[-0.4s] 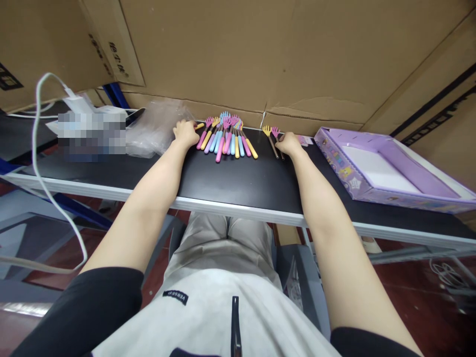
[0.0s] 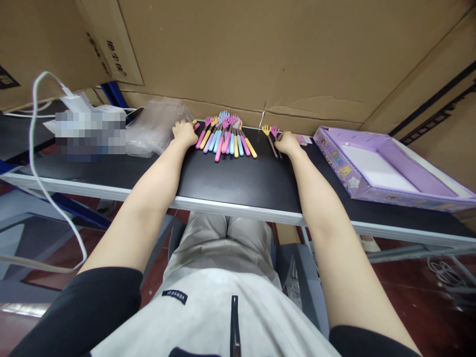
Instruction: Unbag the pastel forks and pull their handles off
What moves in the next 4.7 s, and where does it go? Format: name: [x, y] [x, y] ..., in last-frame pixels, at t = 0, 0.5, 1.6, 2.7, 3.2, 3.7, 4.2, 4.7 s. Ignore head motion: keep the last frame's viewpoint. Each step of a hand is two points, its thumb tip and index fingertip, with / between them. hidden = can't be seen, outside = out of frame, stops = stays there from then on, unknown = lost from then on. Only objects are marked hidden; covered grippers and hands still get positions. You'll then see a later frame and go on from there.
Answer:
pink fork with metal shaft: [231, 127] [231, 127] [230, 125] [272, 105] [275, 104] [277, 111] [304, 106] [303, 96]
pink fork handle: [225, 144] [225, 144] [226, 142] [246, 126] [250, 124] [254, 132] [274, 124] [273, 115]
left hand: [199, 136]/[194, 128] [199, 138]/[195, 130] [228, 140]/[228, 140] [246, 130]/[238, 138] [250, 127]/[240, 136] [251, 136]/[244, 146] [270, 130]/[261, 135] [269, 122]/[261, 128]
right hand: [279, 145]/[275, 144] [275, 134]/[273, 132] [250, 143]/[248, 145] [254, 94]/[259, 116] [259, 91]/[266, 113] [271, 89]/[270, 112] [301, 84]/[301, 103] [299, 86]/[306, 96]

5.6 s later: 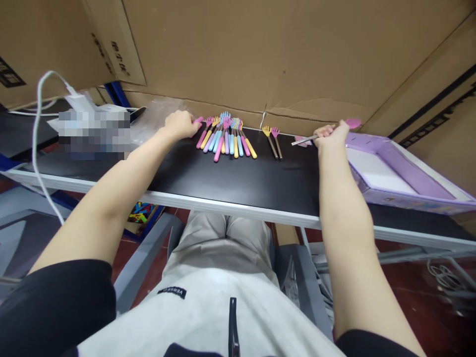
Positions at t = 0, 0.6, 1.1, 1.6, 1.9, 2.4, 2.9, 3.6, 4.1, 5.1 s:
pink fork with metal shaft: [327, 134] [308, 133] [304, 133] [285, 133] [273, 134] [270, 134] [265, 131] [268, 134] hidden hidden
pink fork with metal shaft: [207, 127] [207, 127] [207, 127] [207, 127] [207, 127] [207, 127] [207, 127] [207, 123] [211, 106] [273, 98]
pink fork handle: [201, 140] [201, 140] [201, 140] [201, 140] hidden hidden hidden [201, 132] [204, 119] [245, 119]
right hand: [345, 119]/[337, 126] [322, 117]/[308, 119] [310, 114]/[300, 120] [284, 122]/[285, 121] [267, 126]/[267, 125] [272, 134]/[270, 131] [263, 134]/[265, 131] [264, 139]/[266, 139] [262, 132]/[259, 131] [255, 82]/[259, 108]

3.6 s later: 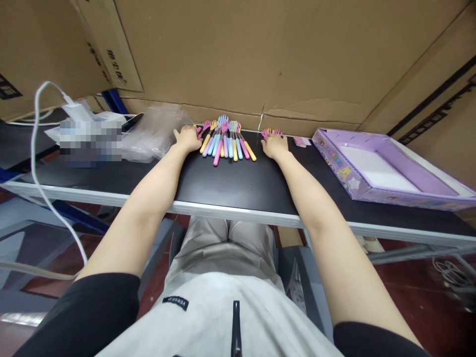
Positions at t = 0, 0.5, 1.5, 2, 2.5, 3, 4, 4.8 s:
pink fork with metal shaft: [266, 136] hidden hidden [272, 146] [272, 146] [272, 146] hidden hidden
pink fork with metal shaft: [205, 128] [208, 111] [269, 101] [284, 100] [309, 116] [286, 129] [266, 144] [265, 137]
pink fork handle: [199, 137] [201, 124] [243, 123] [246, 125] [196, 126] [198, 131] hidden hidden
left hand: [200, 138]/[199, 133] [204, 123]/[199, 122] [245, 124]/[235, 133] [243, 127]/[235, 135] [201, 128]/[193, 131] [202, 131]/[198, 131] [207, 131]/[207, 133] [222, 146]/[221, 140]
right hand: [263, 141]/[264, 140] [260, 135]/[257, 134] [251, 86]/[256, 112] [285, 81]/[281, 106] [310, 106]/[302, 119] [283, 117]/[280, 130] [266, 143]/[267, 135] [271, 146]/[273, 142]

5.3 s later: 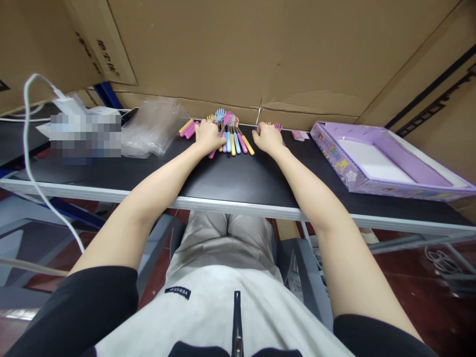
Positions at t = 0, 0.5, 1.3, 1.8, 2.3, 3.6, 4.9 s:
pink fork with metal shaft: [225, 123] [259, 109] [277, 96] [338, 119] [285, 130] [273, 136] [274, 136]
pink fork handle: [213, 151] [236, 132] [251, 121] [221, 117] [197, 124] [197, 133] [197, 133]
left hand: [222, 139]/[219, 132] [238, 134]/[235, 136] [253, 126]/[239, 135] [225, 119]/[214, 128] [201, 129]/[196, 128] [118, 135]/[98, 128] unknown
right hand: [254, 131]/[255, 133] [235, 107]/[244, 123] [267, 88]/[269, 105] [339, 95]/[326, 109] [283, 119]/[280, 128] [276, 127]/[276, 129] [277, 130]/[277, 132]

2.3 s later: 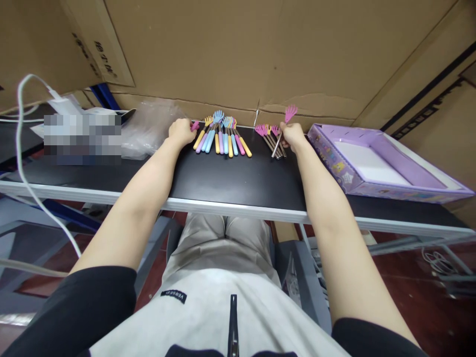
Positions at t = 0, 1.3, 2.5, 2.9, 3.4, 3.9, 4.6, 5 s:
pink fork with metal shaft: [283, 132] [270, 138] [272, 138] [272, 139] [271, 138] hidden hidden hidden
yellow fork with metal shaft: [206, 126] [206, 126] [206, 126] [206, 126] [207, 126] [241, 103] [264, 107] [287, 98]
yellow fork handle: [199, 140] [199, 140] [199, 140] [199, 140] [200, 140] [225, 122] [241, 127] [240, 128]
left hand: [199, 130]/[193, 130] [114, 136]/[95, 129] unknown
right hand: [280, 122]/[277, 130] [273, 129]/[274, 131] [275, 132]/[274, 134] [273, 132]/[273, 135] [271, 134]/[270, 135] [244, 115]/[249, 125] [237, 105]/[254, 121] [281, 96]/[283, 107]

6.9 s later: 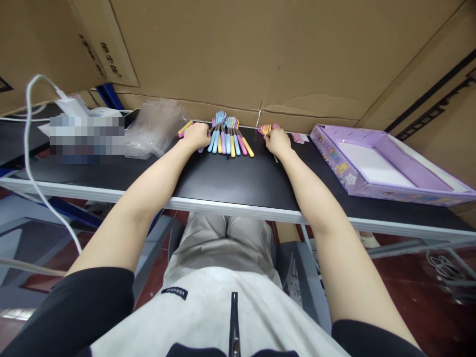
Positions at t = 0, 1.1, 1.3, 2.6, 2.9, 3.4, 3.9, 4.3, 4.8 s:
purple fork with metal shaft: [213, 126] [211, 125] [211, 124] [269, 115] [273, 109] [346, 118] [287, 118] [276, 129] [273, 134]
purple fork handle: [202, 146] [202, 145] [206, 144] [242, 132] [247, 127] [209, 114] [202, 127] stops
left hand: [208, 138]/[207, 137] [207, 140]/[206, 138] [206, 140]/[205, 134] [240, 136]/[239, 136] [245, 133]/[241, 134] [213, 116]/[208, 124] [206, 131]/[201, 128] stops
right hand: [266, 138]/[267, 137] [267, 147]/[263, 140] [268, 146]/[263, 141] [242, 110]/[255, 127] [246, 106]/[261, 121] [348, 108]/[343, 118] [277, 116]/[284, 121] [269, 135]/[274, 130] [270, 136]/[277, 130]

